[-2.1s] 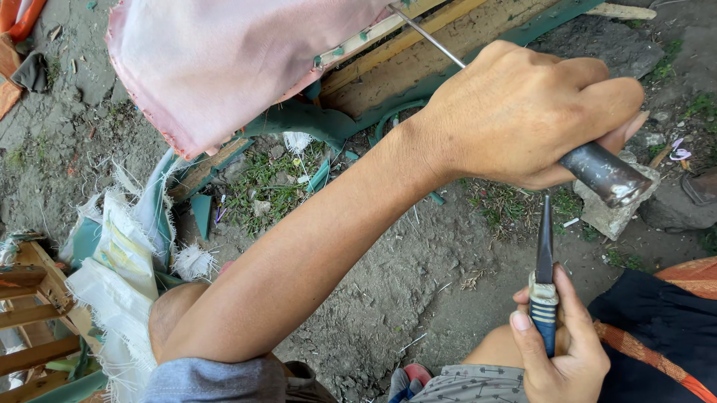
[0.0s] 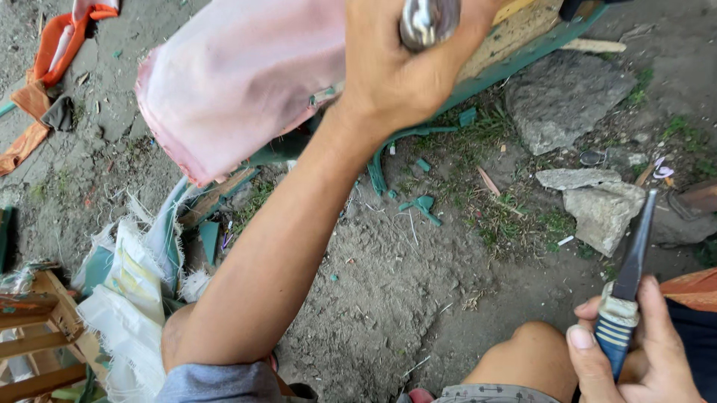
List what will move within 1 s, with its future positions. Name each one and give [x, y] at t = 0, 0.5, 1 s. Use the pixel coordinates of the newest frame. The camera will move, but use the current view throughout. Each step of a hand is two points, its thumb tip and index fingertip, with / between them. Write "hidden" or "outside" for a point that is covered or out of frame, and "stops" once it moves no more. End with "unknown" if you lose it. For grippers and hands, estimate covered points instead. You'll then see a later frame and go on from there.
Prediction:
needle-nose pliers with blue and cream handles: [620, 300] [584, 302] [504, 119]
right hand: [579, 325]/[627, 284] [547, 325]/[604, 279] [528, 191]/[584, 116]

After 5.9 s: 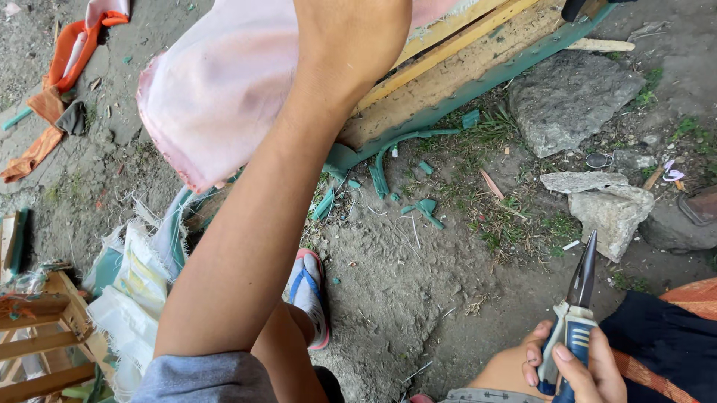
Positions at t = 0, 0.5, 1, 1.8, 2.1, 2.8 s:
screwdriver with dark metal-capped handle: hidden [530, 109] outside hidden hidden [398, 53]
needle-nose pliers with blue and cream handles: [574, 315] [550, 298] [681, 270] [573, 176] [571, 174] [491, 141]
right hand: [559, 351]/[558, 320] [532, 328]/[557, 284] [603, 302]/[651, 266] [531, 211]/[588, 168] [528, 207]/[587, 164] [487, 186]/[433, 64]

